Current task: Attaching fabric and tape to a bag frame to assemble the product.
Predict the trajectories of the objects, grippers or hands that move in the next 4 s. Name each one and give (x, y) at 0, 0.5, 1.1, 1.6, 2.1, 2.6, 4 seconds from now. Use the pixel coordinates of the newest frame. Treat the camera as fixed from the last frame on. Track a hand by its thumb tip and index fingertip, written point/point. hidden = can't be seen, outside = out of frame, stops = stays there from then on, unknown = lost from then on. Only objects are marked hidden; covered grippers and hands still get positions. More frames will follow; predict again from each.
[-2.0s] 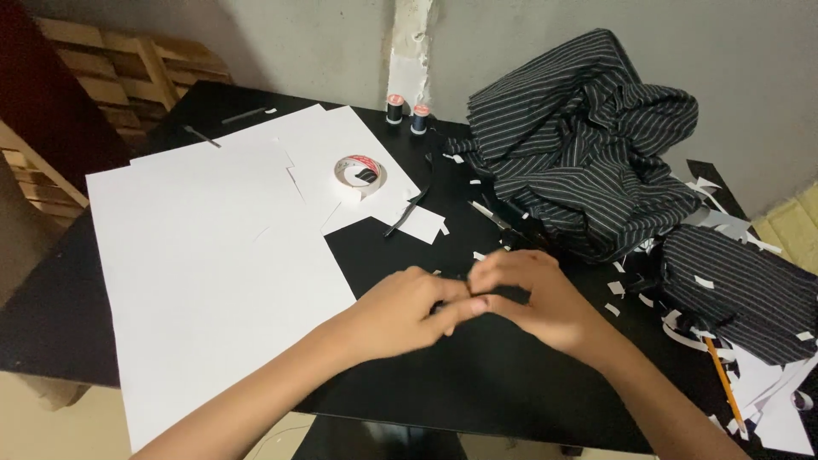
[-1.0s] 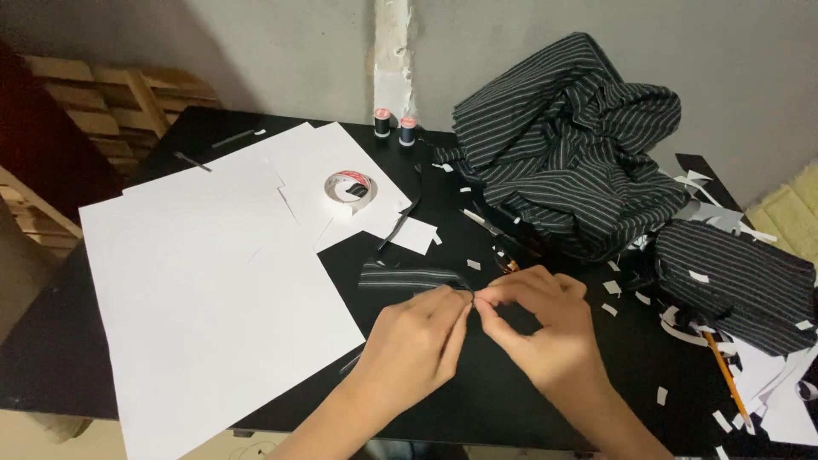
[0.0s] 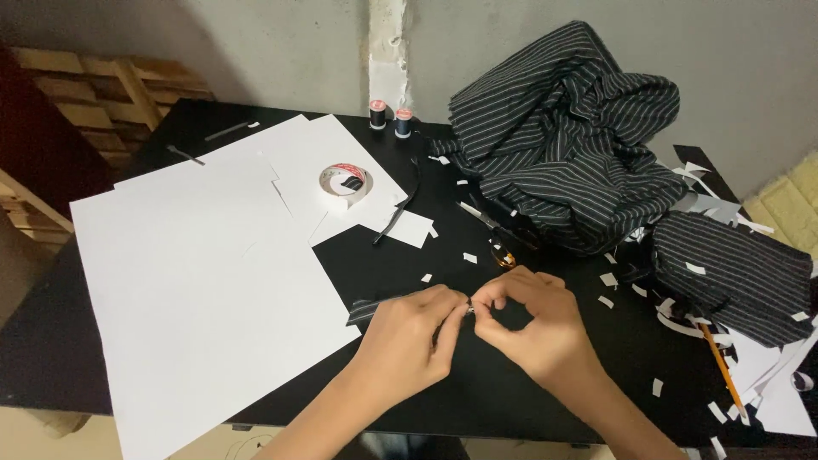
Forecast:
long narrow pinstriped fabric strip: (441, 307) (451, 301) (468, 311) (451, 337) (433, 340) (429, 345) (433, 340)
small white tape piece: (469, 308) (455, 298) hidden hidden hidden hidden hidden
left hand: (460, 310)/(466, 316) (443, 301)/(451, 328) (465, 300)/(464, 325) (431, 330)/(425, 313) (419, 336)/(419, 332) (423, 359)/(423, 348) (419, 399)/(428, 337)
right hand: (480, 310)/(484, 322) (542, 285)/(533, 283) (501, 318)/(505, 295) (510, 336)/(483, 328) (451, 364)/(444, 342) (443, 342)/(445, 350) (443, 331)/(456, 336)

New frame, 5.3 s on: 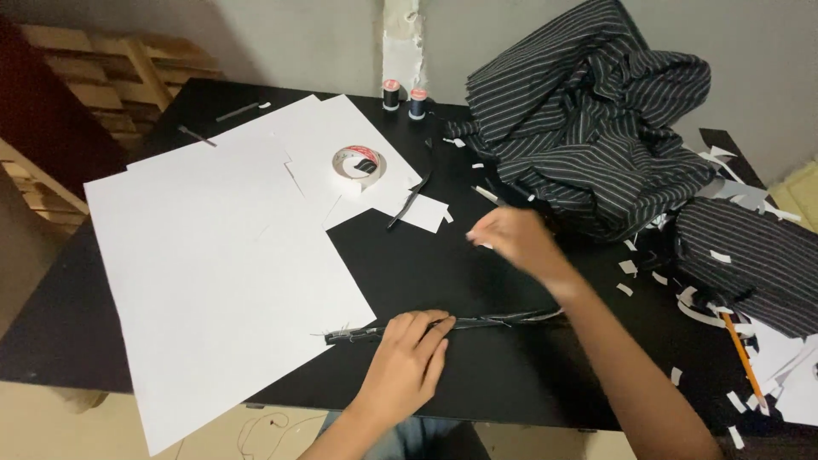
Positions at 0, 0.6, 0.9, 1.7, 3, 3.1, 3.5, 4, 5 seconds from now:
small white tape piece: (484, 193) (484, 193) (481, 192) (482, 337) (503, 361) (503, 361) (554, 309) (557, 315) (489, 317)
left hand: (445, 341)/(456, 319) (443, 335)/(451, 310) (441, 334)/(449, 308) (462, 330)/(483, 342) (490, 361)/(493, 366) (487, 361)/(491, 366) (456, 340)/(468, 326) (447, 330)/(454, 331) (470, 327)/(479, 323)
right hand: (472, 234)/(472, 237) (521, 203)/(517, 202) (497, 195)/(495, 198) (509, 357)/(497, 342) (512, 362)/(495, 367) (515, 365)/(497, 366) (560, 320)/(546, 333) (564, 325)/(549, 327) (505, 327)/(493, 318)

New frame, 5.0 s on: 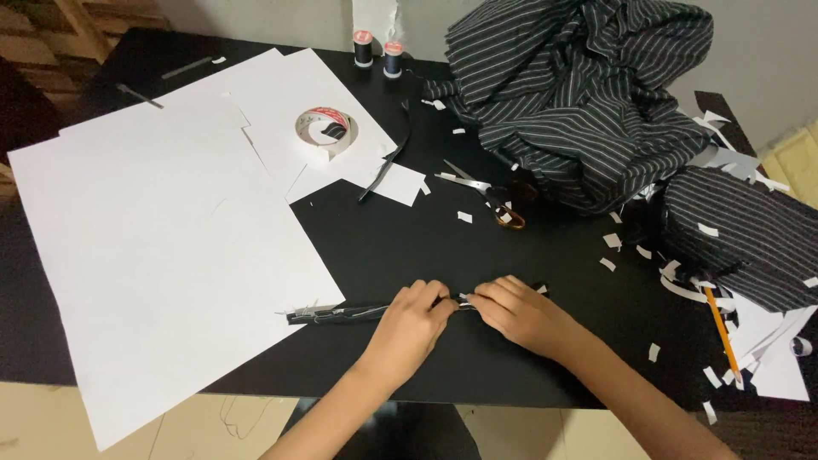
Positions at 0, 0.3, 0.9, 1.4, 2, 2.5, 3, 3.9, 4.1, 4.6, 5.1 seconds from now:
small white tape piece: (464, 299) (466, 298) (467, 302) (465, 300) (462, 302) (464, 303) (463, 305) (462, 303) (459, 301) (461, 305) (580, 292)
left hand: (444, 309)/(454, 304) (446, 309)/(453, 304) (444, 308)/(457, 299) (442, 309)/(456, 298) (437, 312)/(449, 307) (429, 319)/(449, 308) (427, 323)/(447, 312) (429, 332)/(451, 305) (427, 326)/(449, 305) (429, 324)/(450, 306) (439, 313)/(451, 306)
right hand: (482, 307)/(470, 298) (485, 308)/(472, 298) (496, 305)/(470, 300) (472, 302)/(478, 307) (466, 305)/(475, 305) (469, 309)/(467, 308) (474, 307)/(482, 316) (467, 307)/(467, 310) (460, 311)/(462, 309) (464, 307)/(473, 313) (582, 300)/(596, 309)

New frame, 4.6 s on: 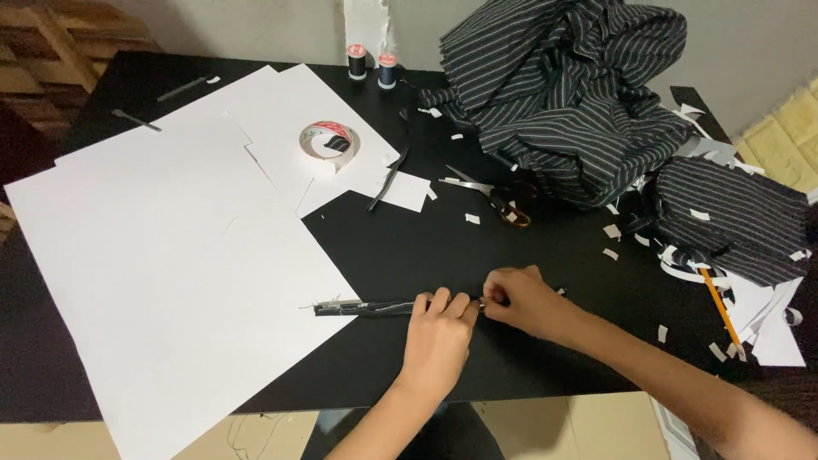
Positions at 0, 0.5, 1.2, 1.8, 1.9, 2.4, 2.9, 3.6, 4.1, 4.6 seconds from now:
long narrow pinstriped fabric strip: (437, 305) (445, 304) (467, 302) (493, 304) (497, 307) (501, 314) (501, 322) (505, 333) (512, 322) (519, 317)
small white tape piece: (482, 303) (591, 282) hidden hidden hidden hidden hidden hidden hidden hidden
left hand: (454, 324)/(473, 304) (463, 312)/(475, 305) (469, 308)/(470, 295) (500, 310)/(488, 304) (498, 315)/(489, 308) (506, 314)/(500, 311) (508, 319)/(508, 320) (516, 324)/(518, 324) (516, 329)/(519, 320) (494, 318)/(496, 322)
right hand: (484, 305)/(494, 309) (594, 289)/(607, 296) (510, 298)/(499, 292) (520, 302)/(517, 301) (517, 304)/(517, 293) (519, 308)/(523, 310) (541, 322)/(530, 279) (523, 318)/(527, 318) (528, 318)/(536, 320) (539, 299)/(537, 305)

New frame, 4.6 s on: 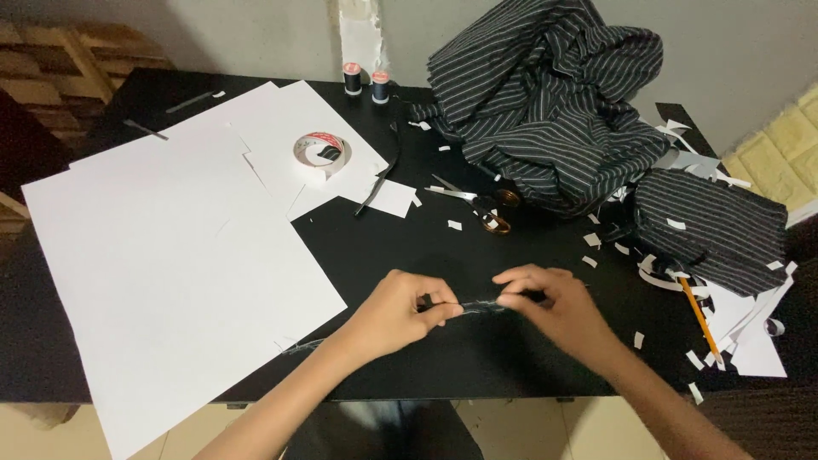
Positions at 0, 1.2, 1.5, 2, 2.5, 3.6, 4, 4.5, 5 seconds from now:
long narrow pinstriped fabric strip: (470, 308) (443, 303) (444, 304) (434, 288) (414, 305) (397, 301) (397, 301) (397, 301) (394, 307)
small white tape piece: (464, 194) (464, 194) (464, 194) (464, 194) (464, 194) (447, 183) (459, 341) (474, 355) (509, 236)
scissors with amber handles: (474, 198) (474, 198) (474, 198) (474, 198) (474, 198) (449, 182) (458, 190) stops
left hand: (456, 312)/(457, 317) (378, 317)/(379, 306) (375, 325)/(373, 330) (345, 320)/(358, 317) (341, 266)/(335, 233) (421, 237)/(428, 238) (456, 345)/(459, 337) (467, 364)/(472, 343) (459, 289)/(464, 271)
right hand: (501, 296)/(500, 302) (509, 293)/(491, 290) (519, 283)/(498, 276) (561, 241)/(546, 241) (489, 287)/(525, 301) (448, 185)/(449, 181) (471, 357)/(464, 337) (481, 356)/(473, 348) (504, 284)/(515, 266)

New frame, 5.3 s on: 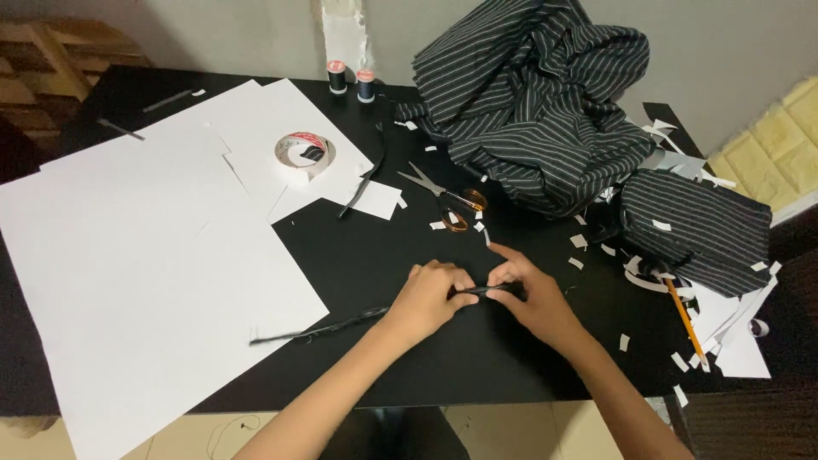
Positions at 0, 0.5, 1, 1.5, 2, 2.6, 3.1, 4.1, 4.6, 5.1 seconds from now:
long narrow pinstriped fabric strip: (386, 310) (466, 290) (464, 299) (460, 295) (468, 292) (461, 282) (461, 291) (450, 283) (460, 296) (387, 300)
small white tape piece: (487, 236) (488, 272) (474, 295) (478, 288) (481, 285) (470, 276) (470, 294) (535, 253) hidden hidden
left hand: (471, 299)/(471, 291) (468, 291)/(473, 298) (466, 304)/(482, 300) (471, 296)/(485, 297) (471, 294)/(482, 297) (462, 287)/(469, 292) (458, 296)/(462, 305) (444, 286)/(461, 288) (461, 303)/(472, 317) (456, 302)/(456, 294)
right hand: (484, 294)/(484, 278) (498, 280)/(498, 273) (478, 292)/(488, 297) (477, 292)/(489, 287) (487, 279)/(483, 282) (474, 284)/(475, 283) (475, 289)/(474, 297) (551, 245)/(543, 256) (486, 289)/(474, 280) (483, 291)/(481, 286)

